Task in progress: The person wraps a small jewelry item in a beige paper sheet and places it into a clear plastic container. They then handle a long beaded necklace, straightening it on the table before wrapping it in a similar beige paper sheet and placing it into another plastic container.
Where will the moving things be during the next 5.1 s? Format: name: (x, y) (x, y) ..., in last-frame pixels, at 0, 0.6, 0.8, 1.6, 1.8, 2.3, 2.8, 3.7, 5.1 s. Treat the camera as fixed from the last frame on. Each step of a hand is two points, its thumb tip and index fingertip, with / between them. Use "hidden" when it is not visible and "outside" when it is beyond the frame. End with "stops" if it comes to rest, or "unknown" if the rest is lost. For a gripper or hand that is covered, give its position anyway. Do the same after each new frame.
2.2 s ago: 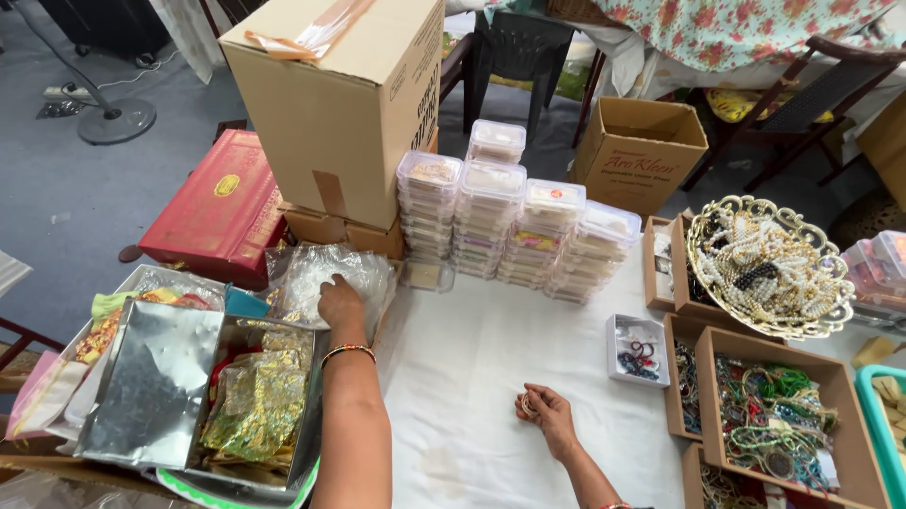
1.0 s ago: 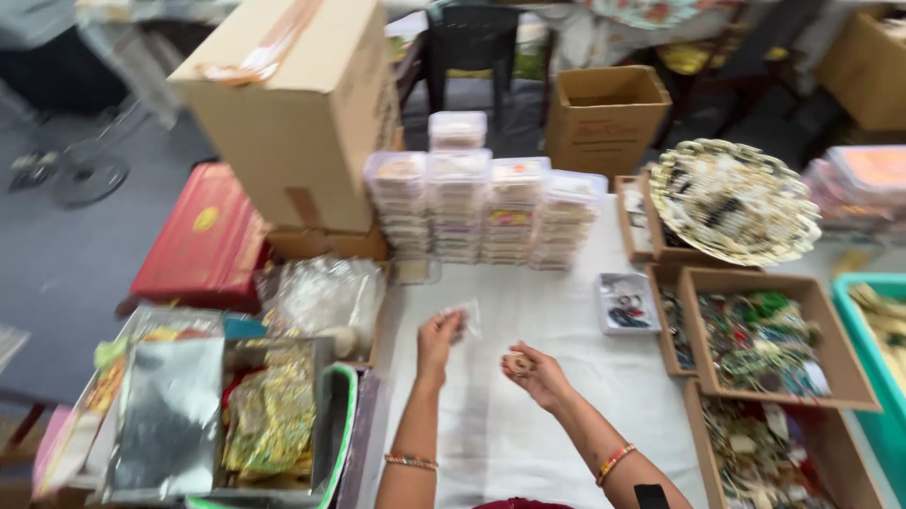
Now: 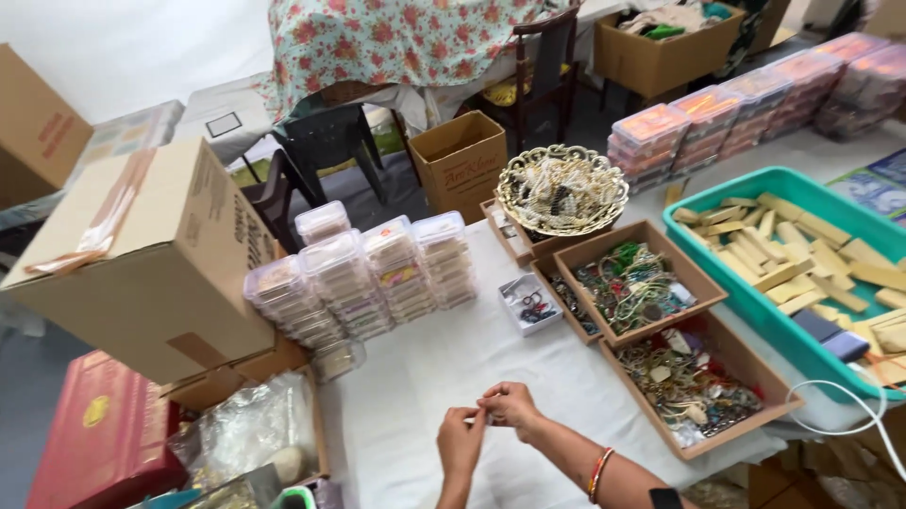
small beaded jewelry piece: (504, 401) (517, 400) (527, 399) (534, 395) (538, 392) (541, 399) (513, 337) hidden hidden
small clear plastic bag: (480, 410) (504, 386) (515, 387) (520, 383) (526, 390) (527, 387) (496, 366) (488, 366) (469, 361)
left hand: (484, 409)/(478, 414) (503, 380)/(503, 385) (512, 375)/(512, 382) (525, 383)/(513, 381) (546, 423)/(518, 354) (548, 419)/(525, 379) (524, 378)/(494, 364) (509, 361)/(482, 354) (449, 394)/(432, 369)
right hand: (479, 400)/(485, 397) (510, 387)/(512, 381) (520, 381)/(520, 378) (524, 379)/(524, 382) (524, 377)/(527, 381) (522, 387)/(530, 390) (507, 348)/(500, 336) (490, 362)/(488, 355) (471, 362)/(463, 359)

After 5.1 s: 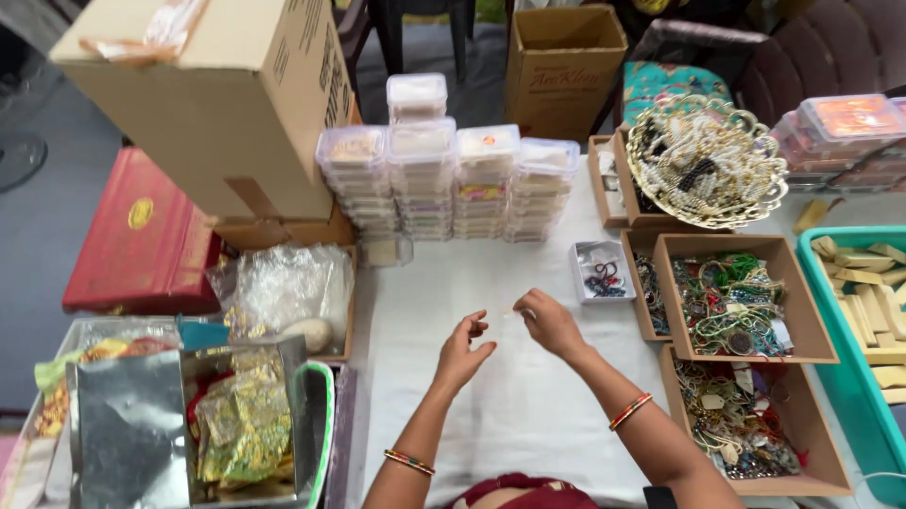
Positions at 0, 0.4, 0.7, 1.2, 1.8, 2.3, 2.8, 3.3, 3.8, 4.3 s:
small beaded jewelry piece: hidden (497, 330) (500, 335) (500, 335) (500, 335) (500, 335) (500, 335) (500, 335) (500, 335) (547, 341)
small clear plastic bag: (518, 312) (498, 333) (500, 337) (500, 337) (500, 337) (500, 337) (500, 337) (500, 337) (500, 337) (552, 344)
beige paper pouch: hidden hidden hidden hidden hidden hidden (182, 378) (482, 306) (494, 327) (491, 324)
bunch of gold foil pouches: (243, 421) (243, 421) (243, 421) (253, 411) (246, 399) (247, 434) (244, 430) (228, 418) stops
left hand: (495, 345)/(484, 311) (235, 465)/(195, 466) (216, 479)/(203, 461) (252, 412)/(235, 401) (211, 384)/(206, 380) (212, 388)/(208, 382) (158, 387)/(155, 394) (448, 277)/(447, 274) (509, 368)/(499, 354) (498, 351)/(502, 345)
right hand: (523, 318)/(516, 311) (493, 380)/(494, 338) (493, 381)/(492, 345) (501, 385)/(501, 351) (500, 390)/(502, 362) (503, 391)/(504, 364) (496, 392)/(495, 358) (536, 382)/(539, 358) (547, 371)/(557, 342) (544, 348)/(557, 340)

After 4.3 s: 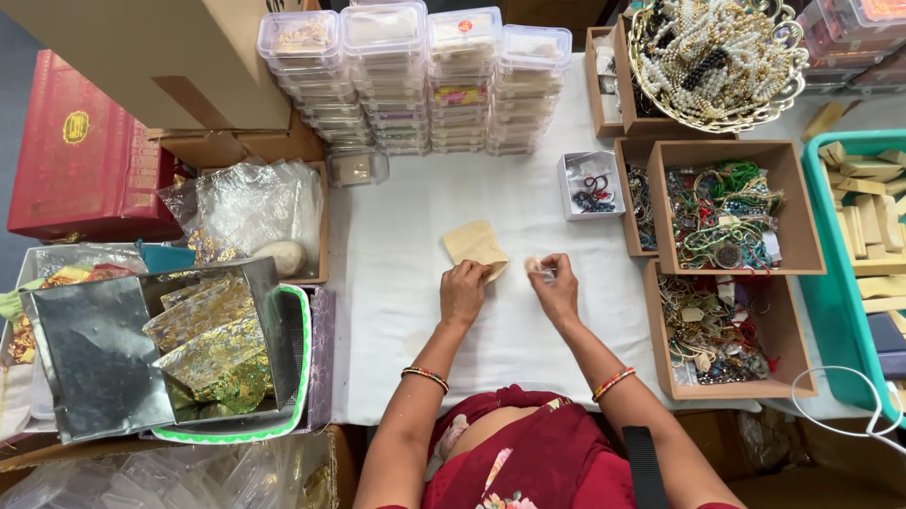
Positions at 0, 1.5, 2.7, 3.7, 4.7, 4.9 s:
beige paper pouch: (474, 249) (487, 262) (483, 272) (484, 263) stops
left hand: (481, 276)/(486, 271) (491, 302)/(505, 281) (483, 265)/(478, 250) (461, 305)/(447, 285) (474, 296)/(474, 292) (479, 301)/(481, 292)
right hand: (530, 273)/(544, 264) (510, 277)/(519, 265) (505, 272)/(504, 258) (528, 290)/(525, 286) (503, 287)/(490, 268) (494, 290)/(483, 278)

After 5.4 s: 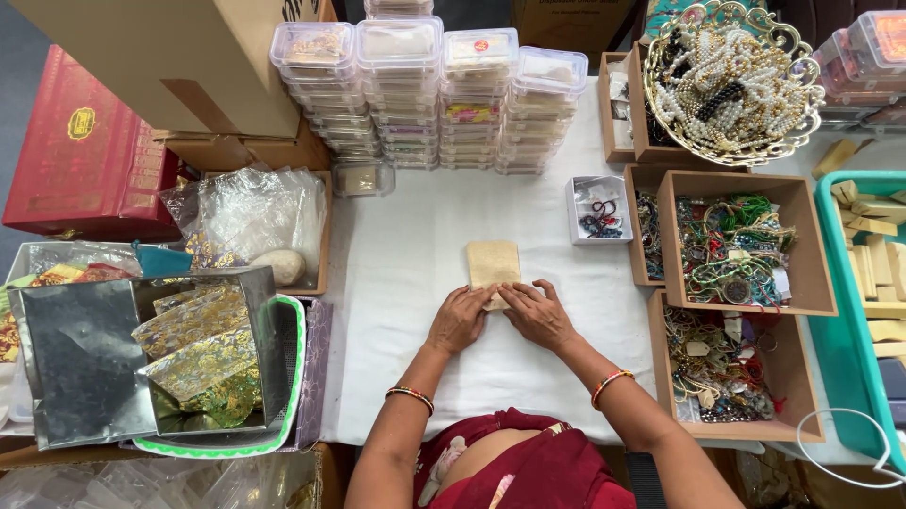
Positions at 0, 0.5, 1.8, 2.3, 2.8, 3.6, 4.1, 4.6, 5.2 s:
beige paper pouch: (494, 271) (497, 268) (495, 271) (495, 272) (498, 265) (504, 272) (506, 279) (509, 300) (498, 300)
left hand: (484, 311)/(494, 283) (476, 308)/(483, 276) (483, 306)/(483, 300) (496, 313)/(489, 299) (494, 300)/(490, 296) (494, 311)/(499, 299) (483, 310)/(495, 300) (507, 276)/(498, 249) (488, 316)/(487, 304)
right hand: (506, 313)/(502, 289) (506, 307)/(492, 288) (509, 296)/(507, 292) (508, 311)/(506, 296) (510, 297)/(510, 290) (519, 314)/(511, 296) (515, 320)/(510, 301) (526, 278)/(519, 263) (516, 317)/(513, 306)

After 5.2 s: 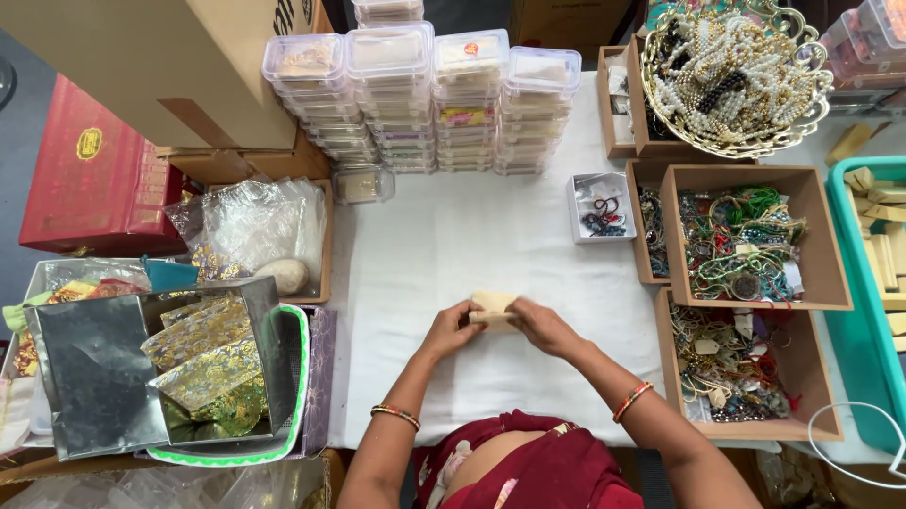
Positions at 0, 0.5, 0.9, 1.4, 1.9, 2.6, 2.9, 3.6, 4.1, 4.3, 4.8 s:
beige paper pouch: (494, 311) (497, 312) (502, 318) (504, 319) (509, 338) (516, 321) (512, 322) (505, 325) (506, 285) (485, 296) (472, 312)
left hand: (484, 327)/(484, 315) (483, 311)/(482, 297) (499, 334)/(497, 296) (500, 328)/(504, 316) (507, 341)/(504, 332) (496, 317)/(487, 313) (491, 312)/(481, 294) (493, 305)/(487, 302) (454, 292)/(465, 291) (487, 296)/(496, 298) (471, 305)/(452, 297)
right hand: (513, 327)/(510, 316) (509, 309)/(508, 286) (518, 315)/(523, 305) (517, 322)/(525, 312) (522, 320)/(519, 294) (540, 311)/(547, 303) (539, 305)/(544, 291) (498, 312)/(485, 296) (516, 291)/(514, 270) (496, 313)/(489, 299) (482, 331)/(476, 300)

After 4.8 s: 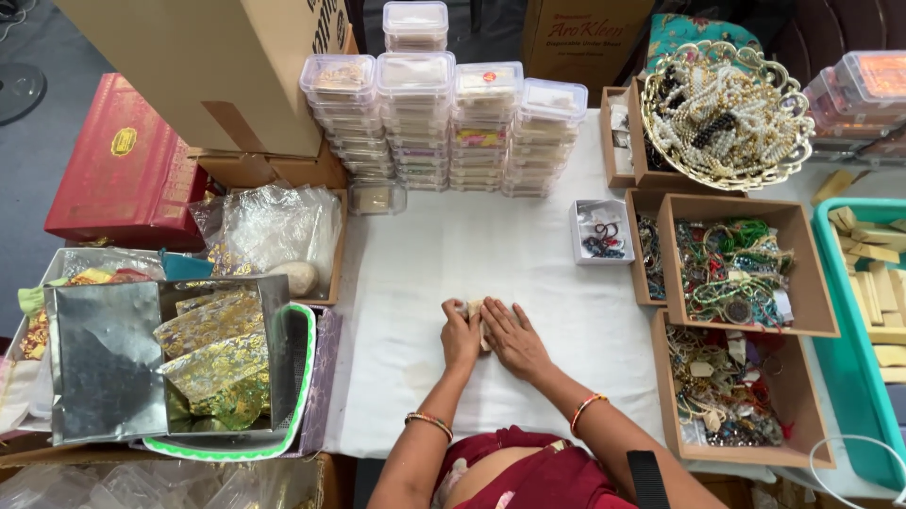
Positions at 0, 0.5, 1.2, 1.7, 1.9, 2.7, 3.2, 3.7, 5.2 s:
beige paper pouch: (477, 318) (486, 319) (487, 322) (487, 318) (492, 316) (543, 318) (545, 324) (550, 321) (512, 340)
left hand: (476, 312)/(459, 303) (479, 334)/(476, 302) (476, 334)/(478, 298) (477, 332)/(479, 296) (476, 329)/(481, 292) outside outside outside (524, 368)/(501, 312)
right hand: (486, 336)/(482, 306) (486, 334)/(499, 297) (478, 350)/(495, 304) (482, 394)/(485, 336) (492, 377)/(494, 355) (557, 319)/(545, 312) (560, 324)/(548, 316) (563, 321)/(551, 316) (530, 350)/(524, 343)

